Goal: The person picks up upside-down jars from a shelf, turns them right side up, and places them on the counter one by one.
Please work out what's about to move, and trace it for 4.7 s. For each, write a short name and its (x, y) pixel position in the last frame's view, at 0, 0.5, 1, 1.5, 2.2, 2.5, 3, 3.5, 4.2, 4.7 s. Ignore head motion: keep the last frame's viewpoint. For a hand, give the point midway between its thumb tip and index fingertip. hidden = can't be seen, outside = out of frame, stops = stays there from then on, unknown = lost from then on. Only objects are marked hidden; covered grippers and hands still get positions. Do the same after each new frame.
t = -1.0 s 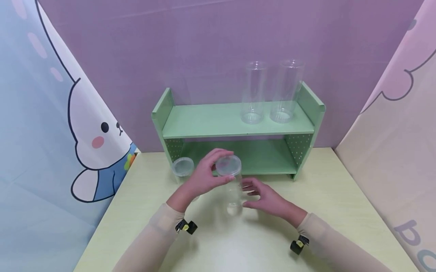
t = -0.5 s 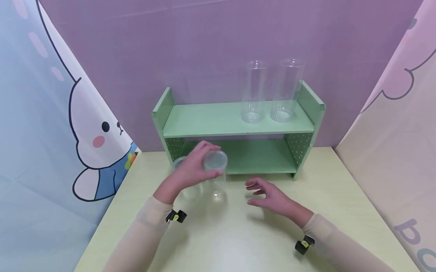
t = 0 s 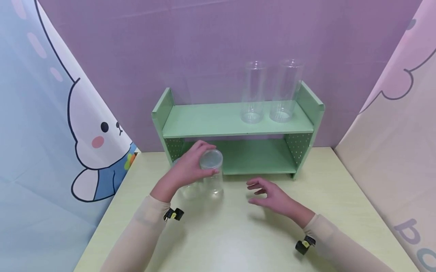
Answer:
left hand: (216, 161) (216, 166) (216, 167) (215, 167) (194, 150) (170, 145) (156, 136) (159, 130) stops
right hand: (247, 193) (247, 192) (248, 193) (248, 194) (249, 194) (249, 193) (250, 194) (251, 194) (255, 173) (256, 93)

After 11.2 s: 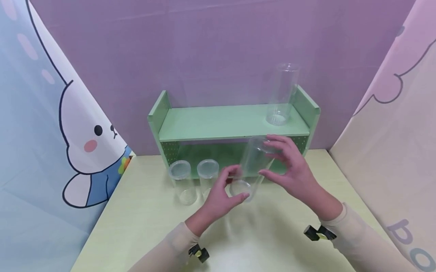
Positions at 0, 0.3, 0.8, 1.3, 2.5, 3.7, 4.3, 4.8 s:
clear plastic jar with lid: (253, 169) (251, 170) (252, 174) (248, 176) (247, 182) (241, 189) stops
left hand: (244, 180) (240, 180) (234, 180) (229, 176) (237, 179) (241, 174) (239, 171) (190, 155)
right hand: (262, 161) (269, 161) (272, 169) (273, 176) (255, 185) (247, 193) stops

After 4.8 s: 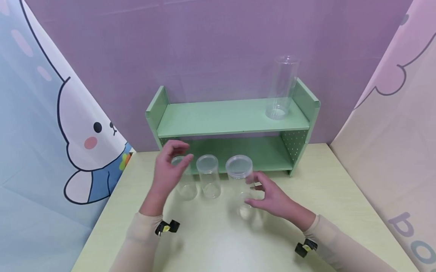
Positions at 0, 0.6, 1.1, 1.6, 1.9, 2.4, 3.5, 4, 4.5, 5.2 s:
clear plastic jar with lid: (243, 186) (244, 184) (244, 184) (244, 182) (239, 175) (236, 172) (236, 177) stops
left hand: (188, 151) (153, 141) (155, 136) stops
right hand: (245, 191) (246, 190) (246, 190) (245, 188) (240, 178) (236, 176) (236, 183) (236, 182) (241, 181) (285, 132)

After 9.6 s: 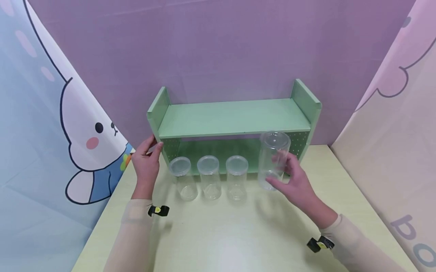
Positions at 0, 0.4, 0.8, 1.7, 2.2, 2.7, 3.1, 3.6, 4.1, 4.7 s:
clear plastic jar with lid: (273, 161) (270, 165) (263, 170) (245, 188) (243, 188) (246, 190) (246, 184) (240, 179) (240, 179) (246, 186)
left hand: (156, 137) (153, 137) (168, 140) (242, 175) (235, 178) (223, 189) (218, 186) (212, 181) (213, 183) (225, 198)
right hand: (272, 167) (269, 172) (263, 178) (247, 195) (250, 193) (252, 192) (260, 182) (268, 176) (268, 174) (266, 168)

